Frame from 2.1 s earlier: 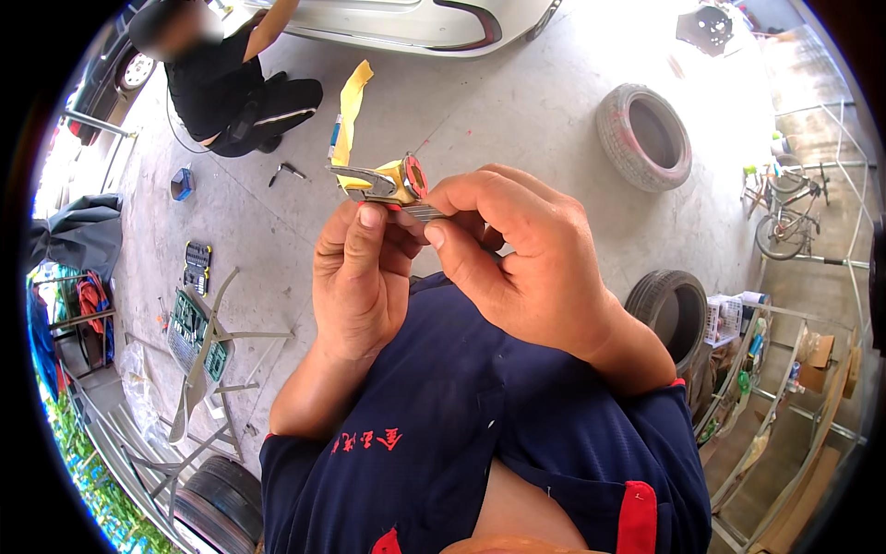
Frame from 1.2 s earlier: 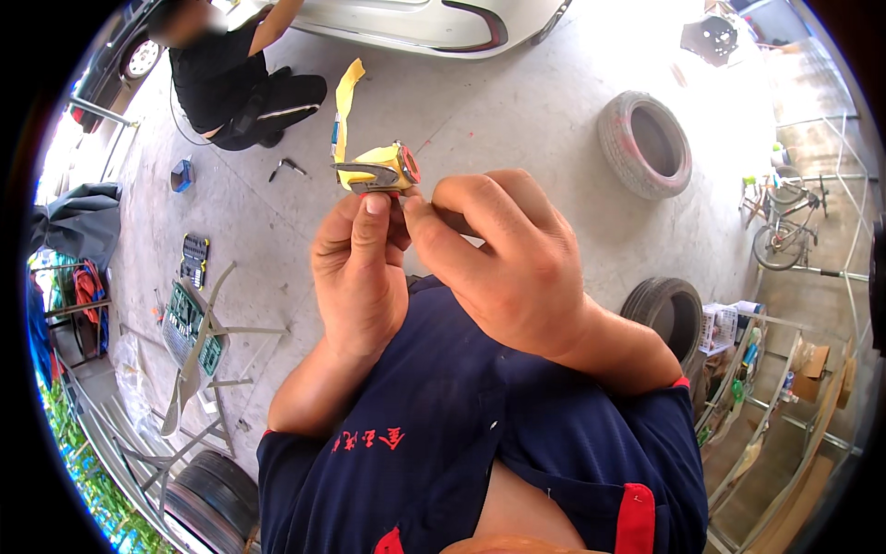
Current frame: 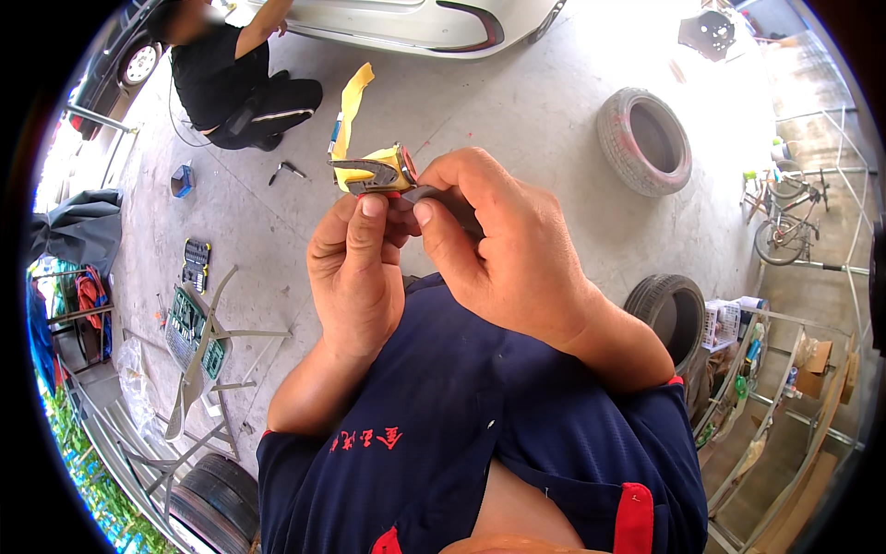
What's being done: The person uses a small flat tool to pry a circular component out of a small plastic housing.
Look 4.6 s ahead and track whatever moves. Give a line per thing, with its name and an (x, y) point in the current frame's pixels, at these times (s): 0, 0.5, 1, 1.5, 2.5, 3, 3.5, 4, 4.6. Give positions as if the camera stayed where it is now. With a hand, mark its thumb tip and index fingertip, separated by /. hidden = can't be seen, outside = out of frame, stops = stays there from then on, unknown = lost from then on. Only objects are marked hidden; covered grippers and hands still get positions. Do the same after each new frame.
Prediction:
red-backed rings and bracket on yellow tape: (375, 170) (375, 168) (390, 176) (393, 174) (298, 192) (307, 200) (328, 210) (399, 212) (388, 194)
small flat metal blade: (440, 199) (439, 196) (450, 203) hidden hidden hidden (396, 238) (456, 219) (425, 192)
left hand: (360, 206)/(389, 197) (360, 203)/(386, 192) (380, 213)/(392, 191) (399, 219)/(392, 187) (292, 216)/(283, 198) (294, 208)/(304, 208) (318, 223)/(330, 208) (393, 237)/(397, 210) (384, 217)/(409, 190)
right hand: (426, 212)/(442, 193) (425, 208)/(438, 186) (421, 206)/(444, 199) (400, 208)/(409, 221) (292, 205)/(290, 226) (326, 235)/(332, 248) (399, 246)/(388, 237) (421, 233)/(424, 231) (433, 201)/(429, 213)

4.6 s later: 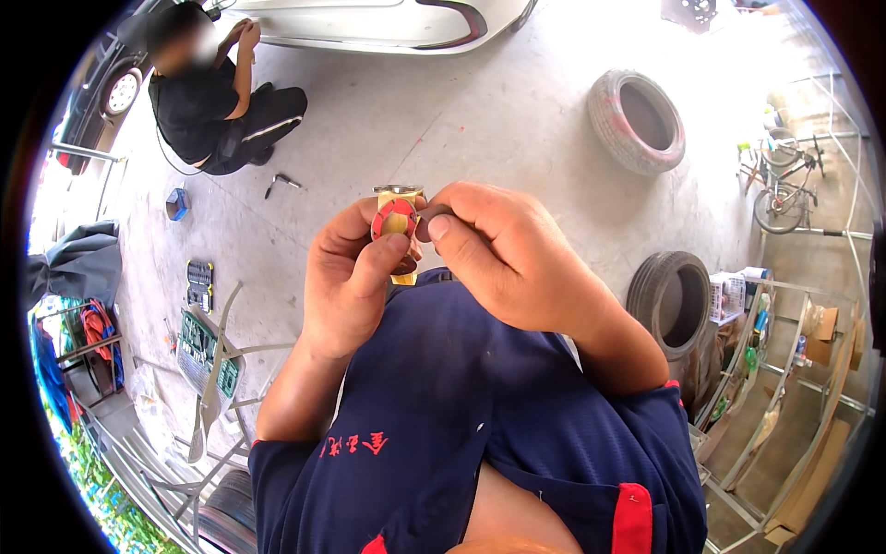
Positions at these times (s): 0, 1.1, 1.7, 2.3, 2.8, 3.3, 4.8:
red-backed rings and bracket on yellow tape: (396, 215) (361, 215) (358, 218) (353, 214) (354, 214) (353, 212) (353, 225)
small flat metal blade: (433, 212) (399, 211) (387, 216) (390, 205) (383, 203) (380, 203) (433, 204)
left hand: (395, 238)/(416, 208) (363, 233)/(384, 206) (367, 237)/(379, 209) (364, 232)/(371, 203) (366, 233)/(370, 206) (363, 230)/(369, 202) (355, 250)/(372, 220)
right hand: (443, 221)/(440, 231) (399, 222)/(410, 232) (393, 242)/(416, 245) (391, 221)/(413, 226) (384, 218)/(407, 221) (389, 212)/(403, 216) (418, 224)/(421, 224)

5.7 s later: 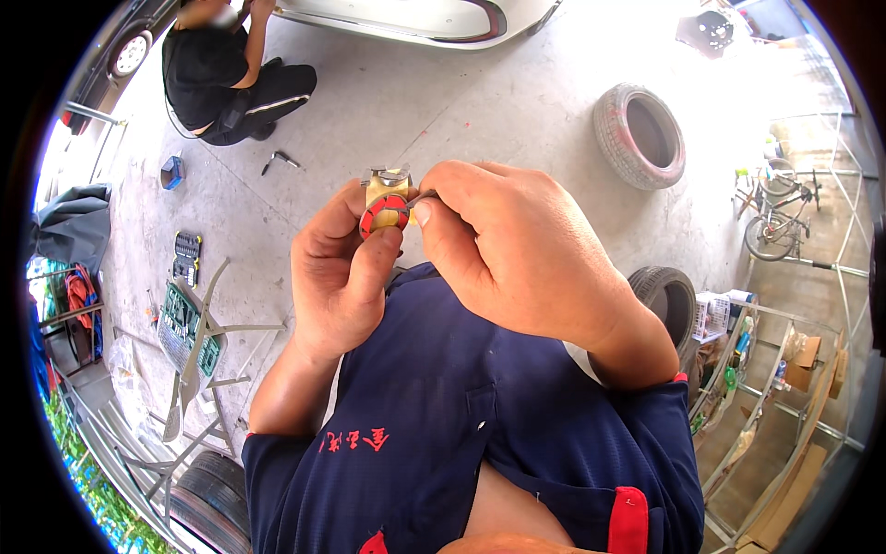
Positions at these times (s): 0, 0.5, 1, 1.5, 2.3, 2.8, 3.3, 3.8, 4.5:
red-backed rings and bracket on yellow tape: (386, 206) (389, 199) (389, 197) (391, 197) (389, 194) (384, 184) (382, 196) (399, 205) (376, 198)
small flat metal blade: (419, 198) (424, 189) (422, 189) (429, 188) (429, 183) (458, 202) (503, 195) (471, 202) (432, 192)
left hand: (392, 229)/(409, 200) (394, 221)/(411, 191) (394, 218)/(413, 195) (394, 218)/(412, 186) (394, 218)/(411, 183) (390, 206)/(392, 186) (374, 218)/(395, 176) (401, 240)/(419, 192) (379, 221)/(387, 209)
right hand: (429, 211)/(451, 221) (431, 202)/(453, 215) (429, 200)/(454, 216) (436, 203)/(451, 212) (430, 198)/(457, 216) (424, 207)/(458, 228) (490, 210)/(477, 195) (428, 225)/(431, 218) (437, 200)/(442, 209)

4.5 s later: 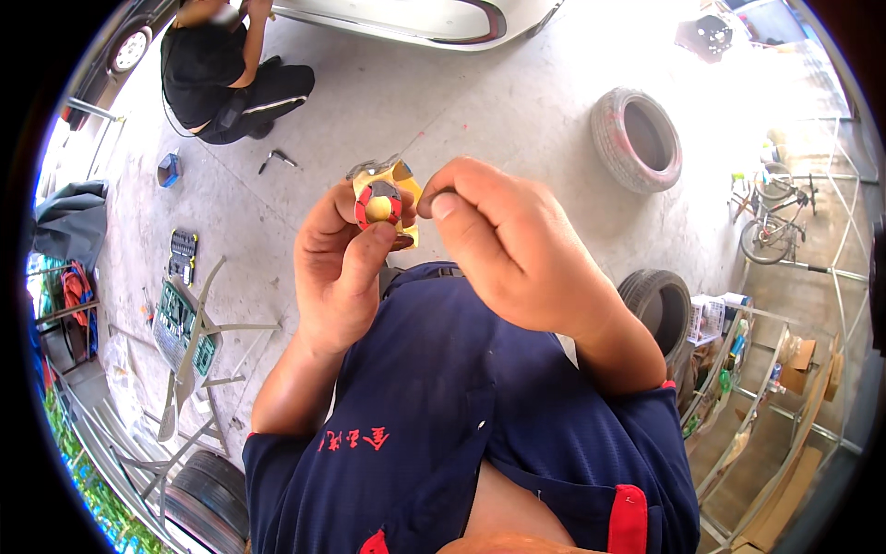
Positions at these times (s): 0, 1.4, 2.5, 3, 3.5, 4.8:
small flat metal blade: (436, 195) (412, 209) (418, 195) (409, 193) (407, 192) (468, 205)
left hand: (381, 222)/(389, 211) (379, 234)/(375, 237) (377, 221)/(376, 223) (376, 224)/(372, 226) (377, 222)/(372, 224) (373, 213)/(388, 190)
right hand: (440, 203)/(445, 212) (421, 225)/(444, 233) (426, 206)/(427, 201) (420, 206)/(424, 201) (420, 203)/(423, 197) (463, 222)/(453, 205)

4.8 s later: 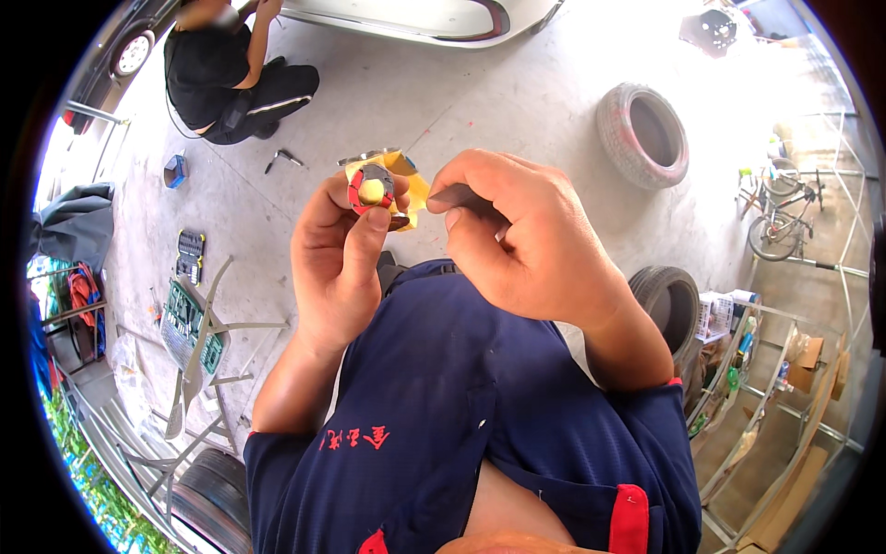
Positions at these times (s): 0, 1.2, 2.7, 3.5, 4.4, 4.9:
small flat metal blade: (467, 199) hidden (402, 197) (398, 190) (398, 189) (392, 199)
left hand: (373, 209)/(387, 186) (371, 225)/(375, 210) (374, 226)/(370, 219) (370, 217)/(370, 211) (368, 217)/(368, 212) (371, 221)/(366, 221)

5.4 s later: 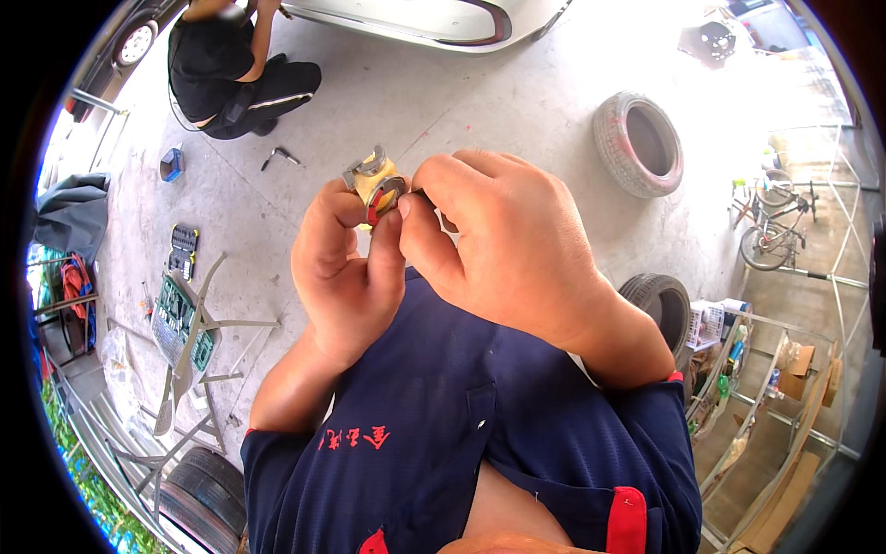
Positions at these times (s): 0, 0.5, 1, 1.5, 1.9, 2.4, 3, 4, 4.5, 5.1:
red-backed rings and bracket on yellow tape: (378, 187) (373, 177) (403, 200) (417, 263) (397, 262) (392, 256) (358, 210) (362, 215) (353, 217) (349, 222)
small flat metal blade: (421, 195) (513, 190) (534, 179) (490, 174) (434, 189) (415, 184) (425, 180) (440, 159) (435, 201) (431, 202)
left hand: (389, 215)/(382, 217) (366, 197)/(383, 193) (365, 213)/(400, 207) (386, 259)/(394, 270) (367, 261)/(378, 272) (361, 221)/(372, 238) (352, 219)/(378, 208) (350, 208)/(366, 198) (341, 206)/(360, 199) (338, 219)/(355, 207)
right hand: (419, 206)/(438, 205) (493, 186)/(482, 177) (505, 189)/(501, 171) (487, 199)/(463, 176) (442, 225)/(404, 214) (400, 238)/(398, 217) (391, 218)/(402, 192) (414, 200)/(415, 185) (434, 210)/(433, 193) (433, 212)/(426, 192)

